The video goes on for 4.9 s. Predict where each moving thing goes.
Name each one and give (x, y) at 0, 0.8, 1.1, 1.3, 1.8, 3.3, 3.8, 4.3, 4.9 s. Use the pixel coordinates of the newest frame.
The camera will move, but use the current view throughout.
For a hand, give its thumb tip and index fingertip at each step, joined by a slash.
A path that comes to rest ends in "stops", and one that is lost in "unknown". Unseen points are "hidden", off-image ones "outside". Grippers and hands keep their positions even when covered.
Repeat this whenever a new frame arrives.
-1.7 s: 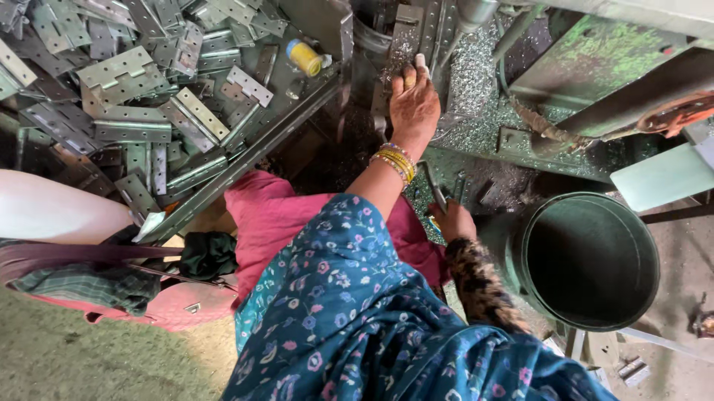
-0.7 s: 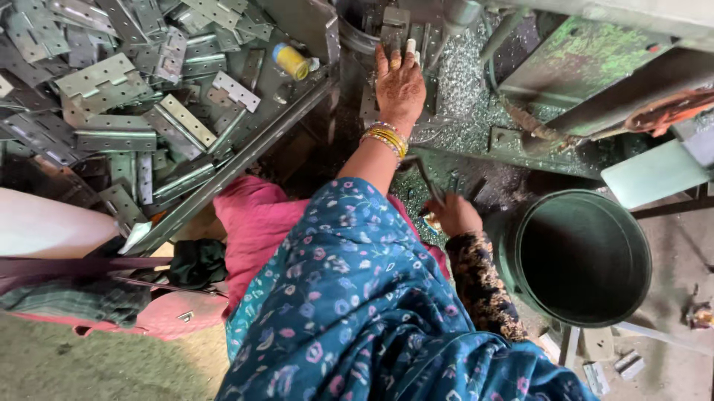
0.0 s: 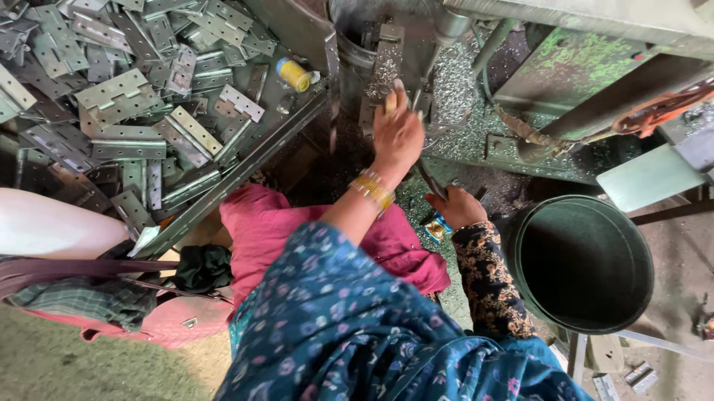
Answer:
steel hinge: (419, 102) (415, 80) (413, 75) (413, 78) (414, 63) hidden hidden hidden hidden
shiny open steel hinge: (239, 105) (239, 105) (239, 105) (239, 105) (239, 105) (236, 98) (259, 76) (417, 62) (417, 64)
left hand: (419, 123)/(407, 109) (416, 106)/(409, 93) (409, 108)/(404, 101) (411, 108)/(406, 103) (410, 98)/(406, 97) (259, 97)/(234, 92) (268, 79)/(246, 80) (409, 127)/(400, 114) (396, 109)/(394, 95)

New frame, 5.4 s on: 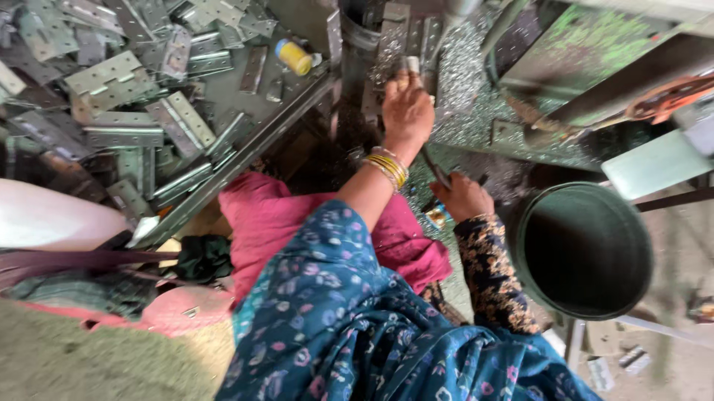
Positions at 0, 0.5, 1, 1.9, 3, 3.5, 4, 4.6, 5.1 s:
shiny open steel hinge: (423, 47) (423, 37) (425, 34) (422, 39) (422, 70) (422, 60) (418, 46) (419, 45) hidden
left hand: (426, 106)/(417, 93) (424, 100)/(410, 84) (414, 85)/(407, 66) (418, 77)/(414, 59) (423, 95)/(414, 84) (425, 86)/(414, 65) (419, 79)/(418, 61) (421, 69)/(411, 65) (258, 61)/(248, 56)
right hand: (431, 186)/(450, 189) (426, 196)/(439, 199) (429, 198)/(441, 202) (433, 191)/(447, 190) (425, 195)/(441, 200) (426, 197)/(443, 200) (430, 197)/(446, 199) (440, 196)/(441, 182) (436, 195)/(446, 194)

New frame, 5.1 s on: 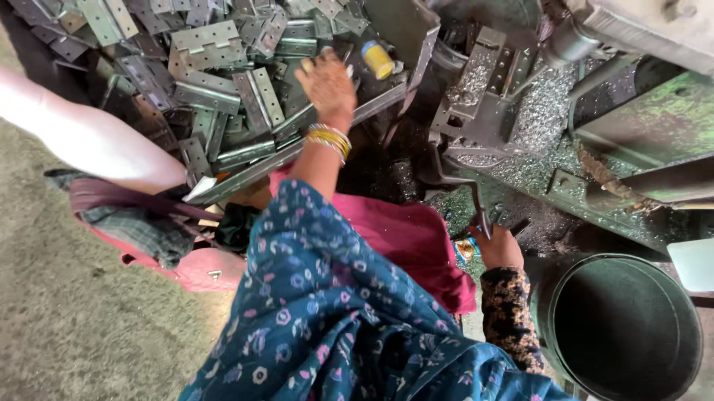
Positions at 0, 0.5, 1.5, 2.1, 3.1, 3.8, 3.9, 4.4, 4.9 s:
bent metal lever handle: (476, 198) (478, 199) (493, 216) (479, 202) (474, 202) (468, 211) (472, 207) (480, 202) (483, 192)
dark folded steel hinge: (341, 58) (330, 72) (394, 116) (502, 83) (499, 73) (506, 72) (508, 73) (520, 105) (494, 111)
left hand: (338, 58)/(330, 50) (326, 80)/(317, 68) (393, 122)/(377, 94) (481, 158)/(484, 133) (486, 113)/(482, 103) (493, 102)/(492, 83) (496, 100)/(495, 77) (519, 125)/(525, 110) (492, 139)/(479, 105)
right hand: (473, 228)/(483, 230) (472, 227)/(486, 232) (411, 171)/(417, 153) (475, 220)/(493, 215) (471, 225)/(486, 232) (459, 231)/(470, 237) (465, 229)/(481, 239) (472, 214)/(488, 224) (478, 211)/(495, 218)

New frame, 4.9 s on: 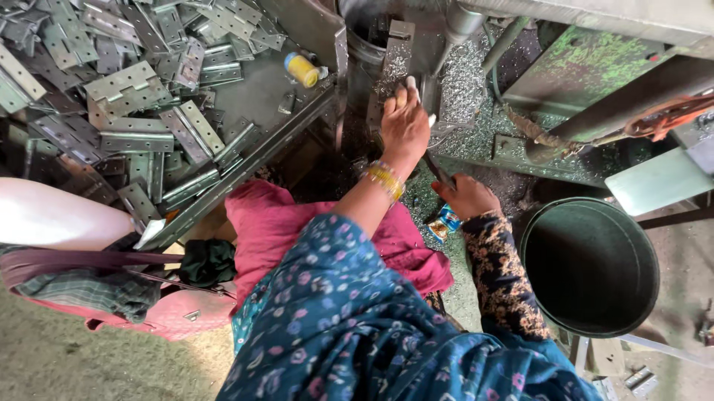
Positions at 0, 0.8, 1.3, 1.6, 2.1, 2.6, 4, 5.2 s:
bent metal lever handle: (436, 169) (432, 184) (440, 179) (441, 195) (432, 173) (431, 179) (431, 187) (432, 190)
dark folded steel hinge: (425, 91) (425, 67) (423, 55) hidden hidden hidden hidden hidden
large open steel hinge: (193, 133) (193, 133) (193, 133) (193, 133) (194, 125) (242, 109) (426, 57) (424, 65)
left hand: (431, 118)/(411, 90) (423, 100)/(418, 97) (424, 81)/(415, 69) (422, 74)/(406, 57) (218, 113)/(189, 105) (233, 110)/(231, 97) (391, 108)/(399, 90) (423, 143)/(419, 123)
right hand: (437, 188)/(454, 191) (436, 208)/(449, 207) (440, 202)/(456, 206) (436, 209)/(446, 213) (436, 201)/(451, 204) (432, 201)/(448, 202) (429, 207)/(442, 210) (427, 207)/(439, 211)

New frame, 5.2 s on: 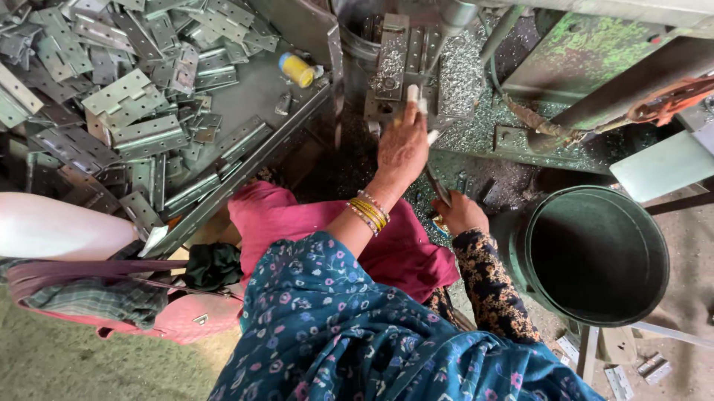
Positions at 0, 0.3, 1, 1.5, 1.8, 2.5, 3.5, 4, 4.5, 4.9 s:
bent metal lever handle: (436, 183) (436, 174) (435, 180) (441, 175) (433, 182) (442, 174) (432, 186) (434, 185) (436, 181) (446, 167)
large open steel hinge: (423, 56) (421, 54) (425, 36) (423, 45) (424, 47) (426, 81) (424, 68) (421, 58) (426, 45) hidden
left hand: (425, 135)/(420, 115) (423, 113)/(410, 97) (418, 93)/(414, 79) (421, 84)/(417, 68) (424, 73)/(419, 58) (438, 101)/(431, 104) (425, 95)/(416, 88) (421, 87)/(415, 78) (425, 82)/(420, 78) (377, 136)/(377, 116)
right hand: (432, 200)/(444, 204) (435, 193)/(453, 197) (436, 198)/(451, 205) (443, 202)/(456, 204) (432, 205)/(450, 205) (455, 171)/(472, 167) (431, 201)/(446, 205) (430, 206)/(443, 211) (434, 204)/(450, 208) (454, 186)/(471, 177)

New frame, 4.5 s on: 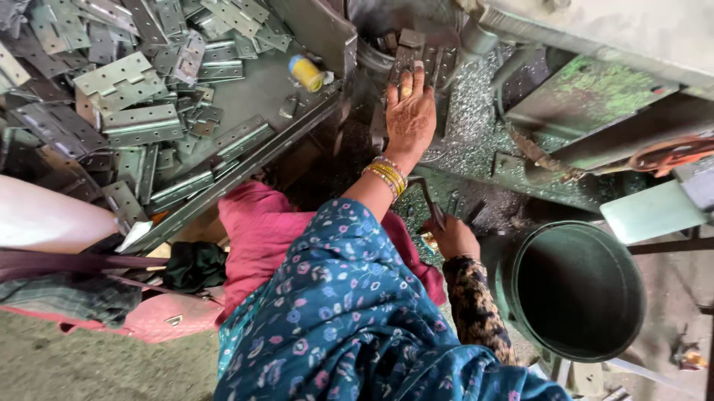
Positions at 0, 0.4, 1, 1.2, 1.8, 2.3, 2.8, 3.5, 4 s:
bent metal lever handle: (430, 199) (442, 188) (439, 189) (435, 189) (435, 199) (425, 203) (429, 194) (426, 202) (440, 198)
narrow folded steel hinge: (242, 136) (242, 136) (259, 120) (257, 118) (431, 117) (426, 104) (428, 84) (437, 71) (433, 140)
left hand: (430, 101)/(426, 96) (377, 150)/(380, 129) (263, 125)/(250, 105) (258, 124)/(247, 104) (427, 143)/(419, 125) (419, 129)/(415, 111) (423, 108)/(419, 93) (429, 95)/(425, 77) (430, 152)/(434, 140)
right hand: (425, 223)/(440, 228) (448, 208)/(465, 201) (445, 208)/(463, 202) (441, 210)/(460, 203) (435, 214)/(448, 211) (428, 213)/(436, 231) (441, 210)/(447, 226) (423, 222)/(435, 233) (468, 184)/(481, 181)

